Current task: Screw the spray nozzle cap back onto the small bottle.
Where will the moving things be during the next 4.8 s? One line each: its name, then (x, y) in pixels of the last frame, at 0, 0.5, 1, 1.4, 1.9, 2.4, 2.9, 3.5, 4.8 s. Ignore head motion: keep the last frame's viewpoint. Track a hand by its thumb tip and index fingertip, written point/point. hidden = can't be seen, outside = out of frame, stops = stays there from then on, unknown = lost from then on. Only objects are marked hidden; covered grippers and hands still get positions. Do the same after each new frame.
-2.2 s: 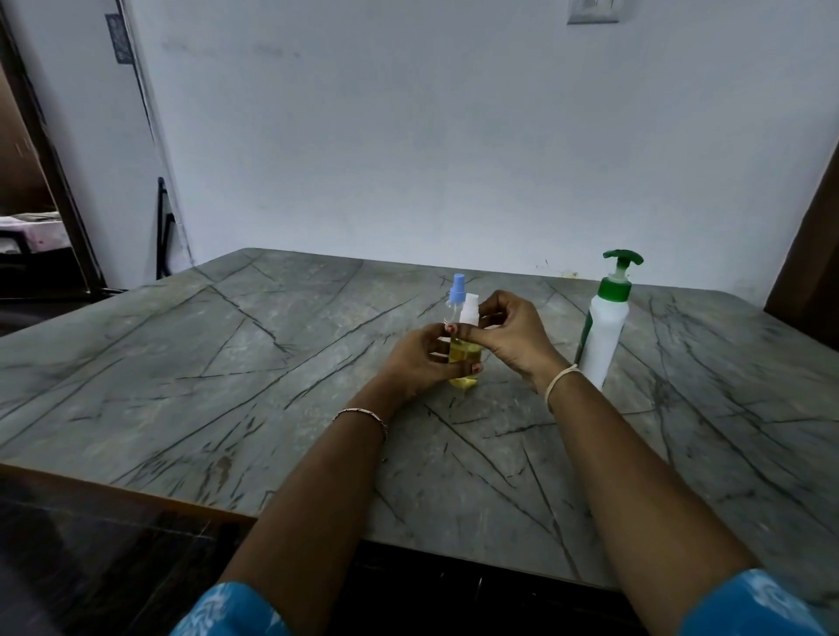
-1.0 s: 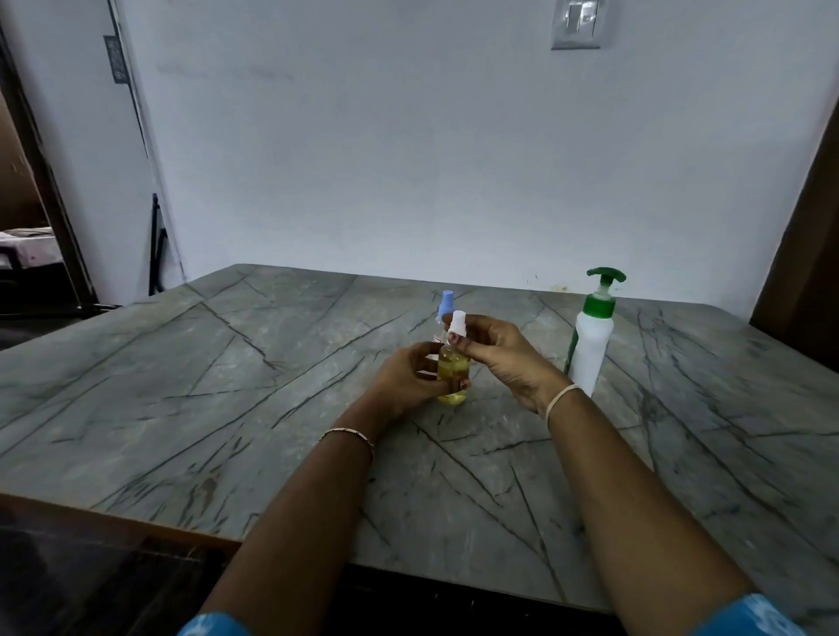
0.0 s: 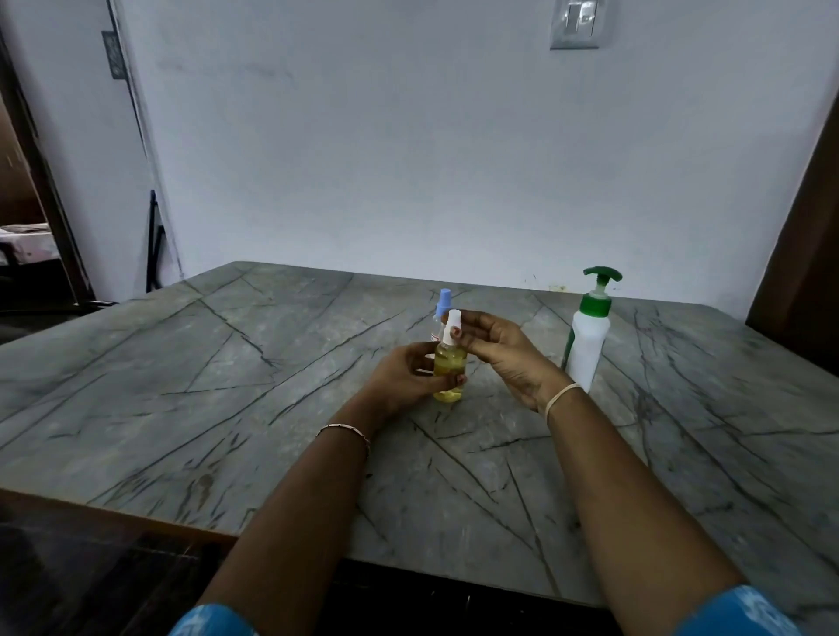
yellow spray bottle with white cap: (450, 362) (451, 362) (450, 363) (449, 362) (448, 362) (423, 346) (375, 335) (382, 331) (381, 330)
small clear bottle: (439, 328) (439, 328) (439, 328) (439, 328) (439, 328) (439, 328) (439, 328) (439, 328) (433, 346)
left hand: (461, 381)/(445, 348) (463, 381)/(448, 349) (462, 384)/(446, 347) (464, 380)/(445, 340) (464, 377)/(443, 339) (443, 361)/(415, 335) (397, 343)/(359, 328) (385, 352)/(366, 328) (395, 349)/(357, 317)
right hand: (450, 333)/(446, 316) (452, 335)/(449, 315) (447, 335)/(447, 321) (442, 332)/(449, 320) (441, 332)/(450, 321) (444, 324)/(447, 310) (466, 331)/(461, 321) (466, 334)/(461, 323) (429, 342)/(440, 326)

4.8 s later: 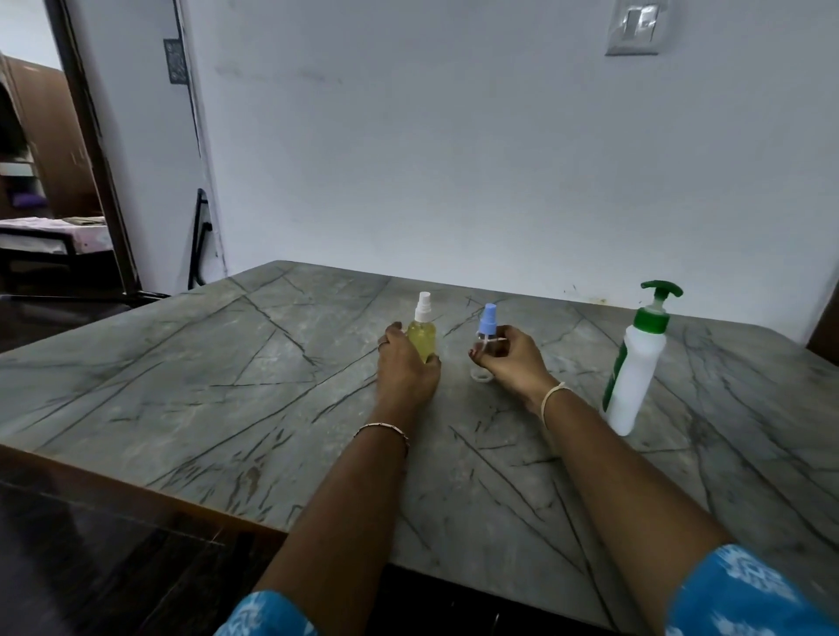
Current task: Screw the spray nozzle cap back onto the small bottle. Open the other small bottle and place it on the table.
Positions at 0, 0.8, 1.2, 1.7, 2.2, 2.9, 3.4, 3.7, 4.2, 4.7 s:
small clear bottle: (482, 357) (494, 376) (498, 379) (499, 381) (498, 382) (495, 381) (492, 381) (494, 380) (485, 378) (389, 351)
blue spray nozzle cap with tube: (488, 320) (490, 334) (492, 336) (493, 335) (497, 339) (498, 336) (502, 333) (510, 325) (546, 299) (513, 335)
left hand: (434, 356)/(397, 321) (493, 379)/(483, 349) (504, 385)/(488, 349) (501, 385)/(492, 361) (504, 391)/(495, 371) (510, 391)/(494, 369) (511, 390)/(494, 370) (511, 391)/(496, 372) (493, 395)/(482, 369) (411, 362)/(392, 347)
right hand: (468, 351)/(480, 335) (470, 350)/(477, 352) (476, 340)/(496, 341) (482, 340)/(494, 332) (469, 346)/(487, 327) (485, 347)/(501, 328) (489, 341)/(491, 316) (506, 331)/(501, 306) (539, 302)/(549, 278) (503, 331)/(503, 320)

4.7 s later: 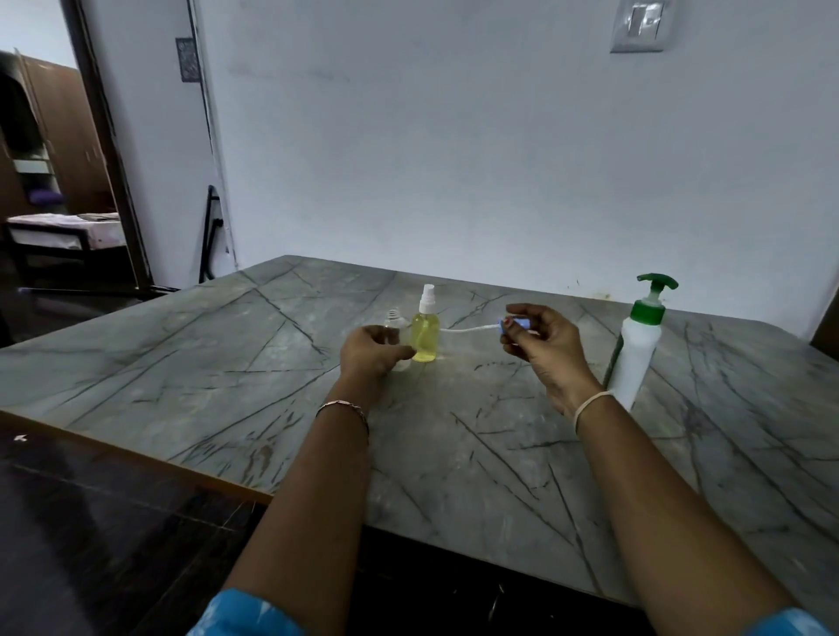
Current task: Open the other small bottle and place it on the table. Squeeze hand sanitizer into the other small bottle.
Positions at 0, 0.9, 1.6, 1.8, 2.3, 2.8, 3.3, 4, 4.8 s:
small clear bottle: (395, 338) (364, 328) (365, 320) (372, 315) (405, 313) (515, 348) (547, 356) (555, 364) (557, 363)
blue spray nozzle cap with tube: (514, 325) (444, 361) stops
white sanitizer bottle with green pump: (634, 353) (634, 353) (634, 353) (634, 353) (634, 353) (634, 353) (638, 358) (629, 360) (656, 374)
left hand: (416, 352)/(398, 338) (378, 342)/(350, 326) (379, 331)/(356, 321) (386, 327)/(363, 317) (424, 327)/(398, 315) (535, 371)/(511, 343) (566, 379)/(546, 348) (572, 389)/(557, 357) (578, 380)/(558, 349)
right hand: (505, 322)/(506, 311) (438, 363)/(446, 347) (442, 365)/(454, 345) (471, 359)/(470, 346) (510, 354)/(505, 345) (570, 331)/(575, 350) (644, 322)/(641, 333) (604, 327)/(681, 266) (606, 375)/(599, 291)

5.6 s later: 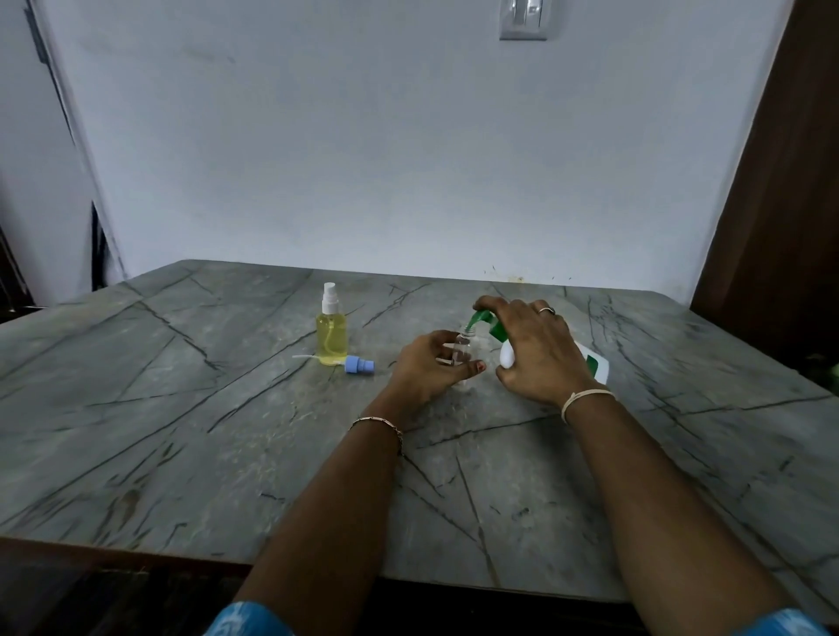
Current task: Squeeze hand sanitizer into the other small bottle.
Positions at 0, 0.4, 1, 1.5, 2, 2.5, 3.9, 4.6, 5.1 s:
left hand: (486, 362)/(466, 338) (479, 343)/(464, 330) (478, 344)/(460, 329) (478, 345)/(460, 332) (480, 343)/(468, 331) (483, 341)/(461, 322) (485, 353)/(472, 334) stops

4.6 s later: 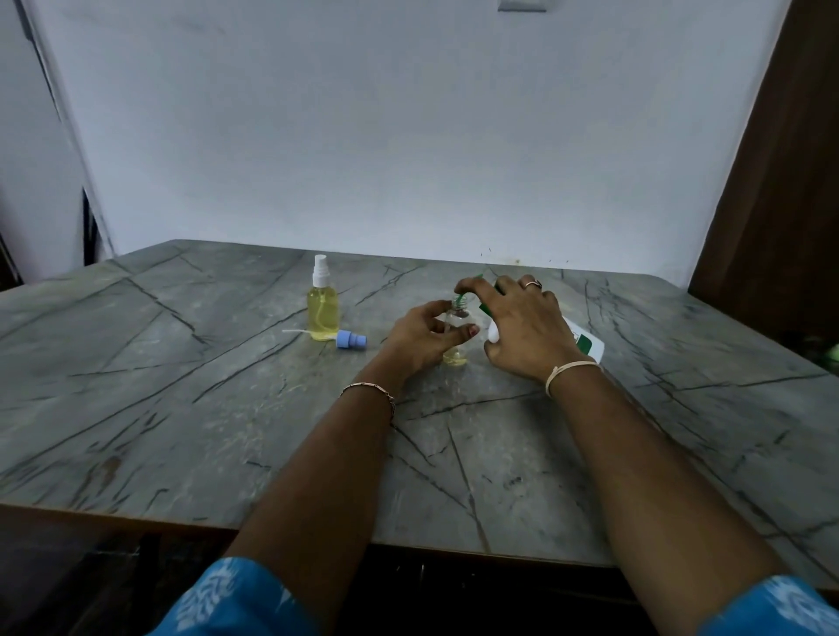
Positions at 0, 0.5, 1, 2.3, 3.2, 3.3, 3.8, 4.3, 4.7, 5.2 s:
left hand: (481, 325)/(465, 309) (480, 326)/(467, 309) (478, 327)/(468, 316) (478, 327)/(467, 315) (480, 329)/(463, 307) (480, 329)/(467, 313) (469, 362)/(456, 307) stops

